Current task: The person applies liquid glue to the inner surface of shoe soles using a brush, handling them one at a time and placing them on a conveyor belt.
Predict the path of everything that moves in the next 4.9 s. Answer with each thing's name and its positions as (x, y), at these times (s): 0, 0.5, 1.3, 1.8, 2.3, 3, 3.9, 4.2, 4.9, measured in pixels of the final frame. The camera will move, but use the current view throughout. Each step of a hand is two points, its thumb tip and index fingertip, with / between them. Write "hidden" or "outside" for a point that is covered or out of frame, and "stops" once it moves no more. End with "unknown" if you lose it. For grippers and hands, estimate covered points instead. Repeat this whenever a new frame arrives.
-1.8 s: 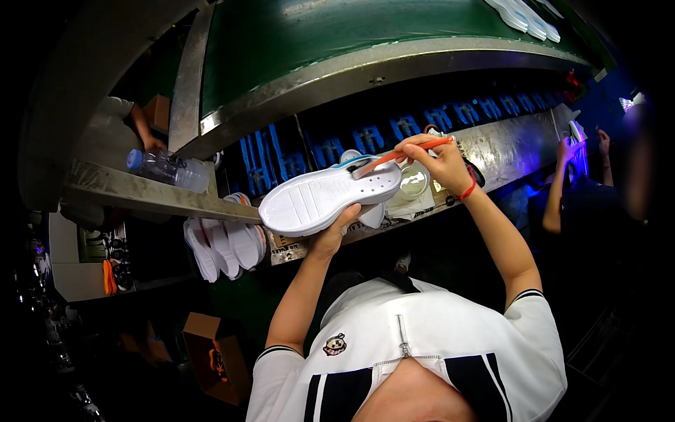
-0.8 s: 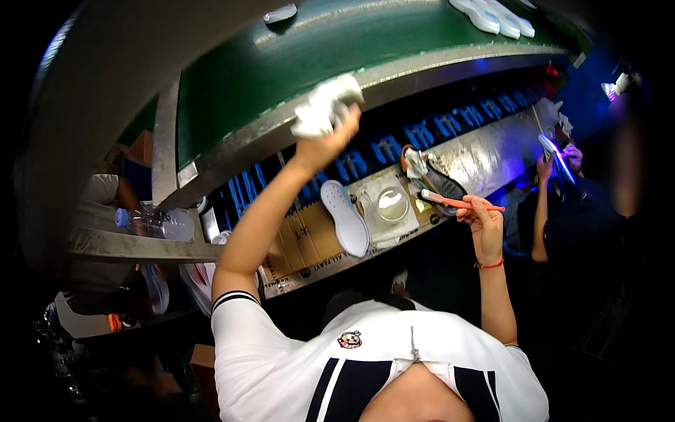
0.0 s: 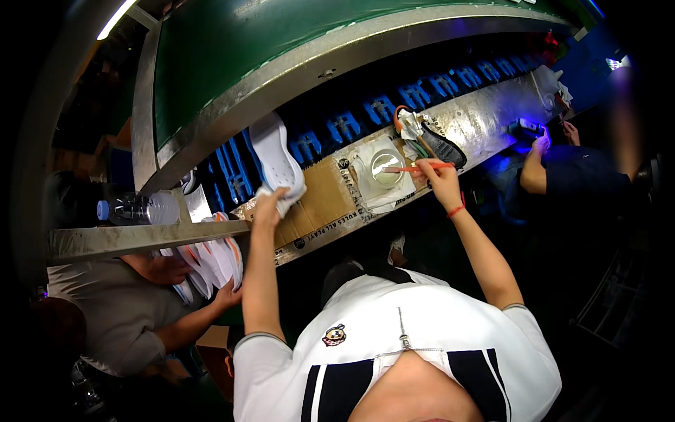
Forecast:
orange-handled glue brush: (419, 169) (403, 161) (345, 185) (381, 173) (391, 132) (377, 211) (426, 78) (434, 187) (418, 201)
white sole with blue trim: (275, 156) (300, 191) (343, 221) (328, 202) (345, 209) (296, 182) outside hidden hidden
left hand: (286, 187)/(281, 173) (275, 238)/(303, 207) (310, 213)/(350, 215) (307, 210)/(337, 198) (317, 213)/(357, 204) (279, 198)/(297, 180) (202, 2)/outside (334, 152)/(334, 135) (293, 206)/(265, 197)
right hand: (424, 163)/(418, 165) (404, 153)/(403, 158) (348, 182)/(345, 180) (388, 168)/(381, 167) (402, 121)/(391, 127) (384, 208)/(377, 204) (449, 84)/(433, 81) (448, 181)/(437, 182) (429, 196)/(420, 200)

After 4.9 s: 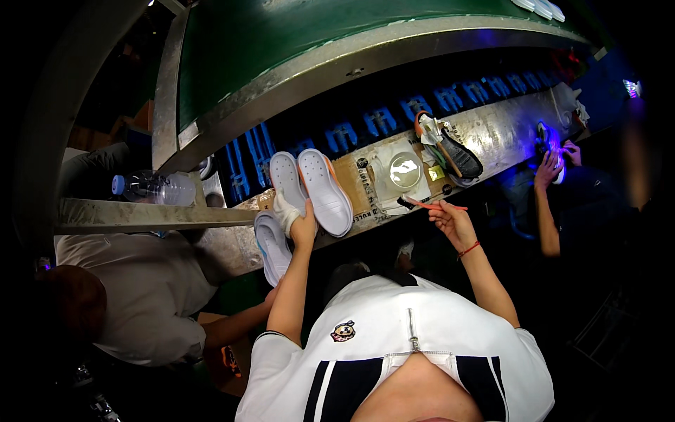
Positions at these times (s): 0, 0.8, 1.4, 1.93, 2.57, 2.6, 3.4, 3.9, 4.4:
orange-handled glue brush: (432, 206) (428, 204) (424, 164) (431, 162) (401, 166) (402, 161) (385, 149) (405, 148) (390, 157)
white sole with orange trim: (326, 192) (328, 188) (303, 208) (324, 192) (355, 189) (356, 190) (351, 208) (322, 197) (316, 195)
left hand: (308, 200)/(281, 188) (307, 150)/(313, 145) (303, 265)/(309, 227) (315, 211)/(331, 200) (343, 197)/(365, 193) (343, 197)/(367, 193) (330, 205)/(371, 211) (333, 217)/(332, 191) (343, 210)/(328, 182)
right hand: (444, 201)/(434, 204) (440, 199)/(430, 203) (426, 159)/(423, 162) (437, 154)/(430, 159) (407, 153)/(402, 159) (408, 151)/(403, 156) (389, 140)/(385, 145) (414, 138)/(403, 141) (398, 150)/(389, 151)

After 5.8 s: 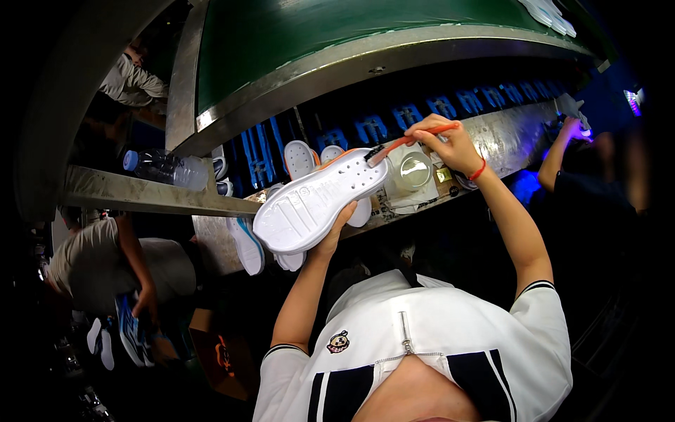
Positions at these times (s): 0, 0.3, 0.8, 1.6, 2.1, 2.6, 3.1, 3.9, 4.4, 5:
orange-handled glue brush: (411, 138) (407, 167) (463, 142) (437, 206) (432, 165) (430, 163) (436, 166) (411, 143) (403, 185) (428, 131)
white sole with orange trim: (320, 200) (325, 199) outside outside hidden hidden hidden hidden hidden hidden
white sole with orange trim: (349, 187) (349, 187) (349, 187) (343, 182) (334, 164) (338, 174) (358, 194) (372, 210) (360, 186) (370, 201)
left hand: (355, 206)/(339, 180) (359, 199)/(335, 174) outside (322, 146)/(328, 144) (324, 215)/(324, 188) (307, 200)/(338, 180) (334, 202)/(363, 195) (346, 204)/(378, 208) (339, 191)/(363, 185) (342, 199)/(379, 199)
right hand: (418, 134)/(411, 135) (419, 160)/(408, 163) (487, 140)/(466, 137) (449, 199)/(439, 202) (436, 159)/(432, 162) (436, 156)/(433, 159) (443, 159)/(437, 164) (416, 141)/(412, 141) (408, 181)/(402, 180) (435, 126)/(428, 126)

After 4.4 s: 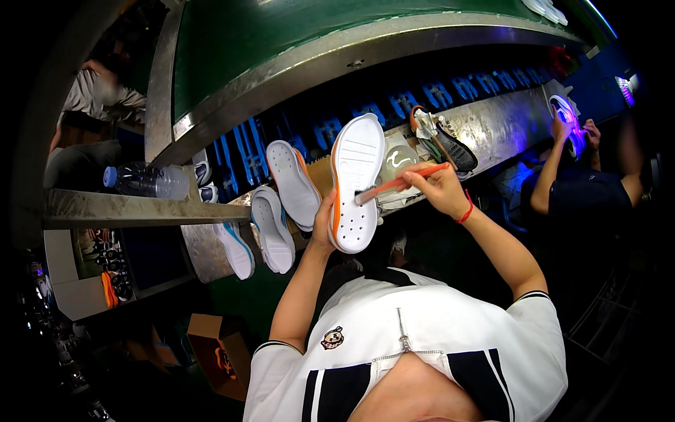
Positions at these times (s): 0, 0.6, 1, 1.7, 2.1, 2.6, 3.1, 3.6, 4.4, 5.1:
orange-handled glue brush: (401, 181) (426, 124) (405, 164) (415, 124) (403, 152) (398, 206) (466, 89) (451, 181) (427, 157) (432, 155)
white sole with orange trim: (355, 184) (367, 200) (350, 175) (365, 198) (343, 180) (324, 171) outside hidden hidden hidden
white sole with orange trim: (294, 184) (294, 184) (294, 184) (294, 184) (294, 184) (294, 184) (294, 184) (299, 187) (334, 183) (336, 191)
left hand: (333, 190)/(358, 181) (337, 199)/(376, 196) (328, 186)/(349, 176) (336, 210)/(372, 200) (320, 197)/(349, 186) (309, 193)/(331, 178) outside (292, 151)/(292, 128) (297, 239)/(313, 209) (283, 244)/(339, 201)
right hand: (407, 177)/(400, 176) (435, 118)/(426, 119) (413, 161)/(407, 161) (425, 115)/(414, 119) (413, 149)/(406, 147) (405, 196)/(395, 204) (483, 92)/(466, 87) (464, 178)/(453, 179) (432, 150)/(427, 153) (438, 149)/(432, 154)

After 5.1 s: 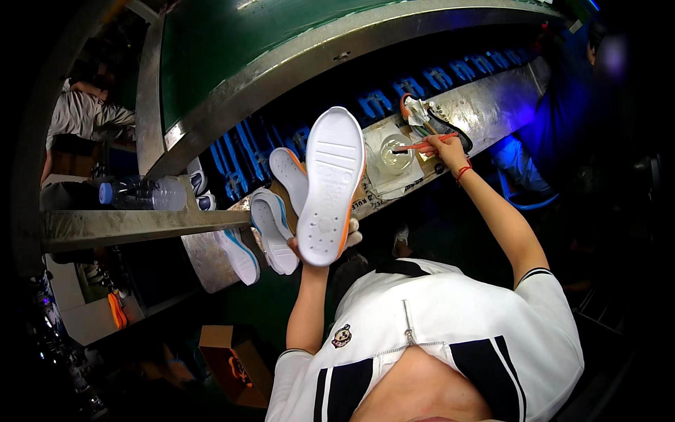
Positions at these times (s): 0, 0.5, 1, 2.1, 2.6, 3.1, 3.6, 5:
orange-handled glue brush: (424, 143) (430, 140) (408, 147) (432, 109) (413, 140) (420, 139) (380, 178) (435, 188)
white sole with orange trim: (330, 187) (351, 189) (361, 183) (358, 182) (328, 184) (332, 191) (341, 181) hidden
left hand: (282, 244)/(334, 196) (334, 201)/(366, 189) (346, 193)/(377, 188) (343, 198)/(375, 179) (350, 200)/(337, 174) (363, 199)/(336, 169) (365, 186)/(338, 160) (309, 173)/(307, 174)
right hand: (429, 137)/(423, 142) (440, 132)/(431, 137) (412, 137)/(407, 144) (439, 97)/(429, 104) (418, 133)/(409, 135) (426, 134)/(420, 135) (390, 167)/(379, 170) (445, 180)/(435, 184)

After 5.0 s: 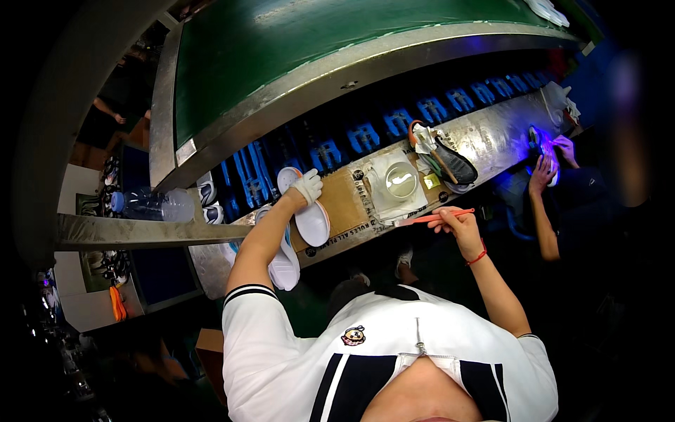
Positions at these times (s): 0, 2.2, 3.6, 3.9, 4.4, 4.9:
orange-handled glue brush: (432, 217) (410, 154) (397, 233) (395, 245) (401, 130) (456, 106)
white sole with orange trim: (305, 207) (353, 214) (326, 195) (320, 192) (357, 220) (298, 4)
left hand: (315, 193)/(313, 193) (324, 212)/(365, 209) (308, 207)/(326, 193) (306, 210)/(321, 196) (333, 228)/(367, 219) (266, 0)/outside
right hand: (443, 210)/(433, 213) (417, 152)/(410, 151) (404, 233)/(399, 229) (400, 240)/(394, 240) (405, 123)/(397, 131) (475, 104)/(457, 102)

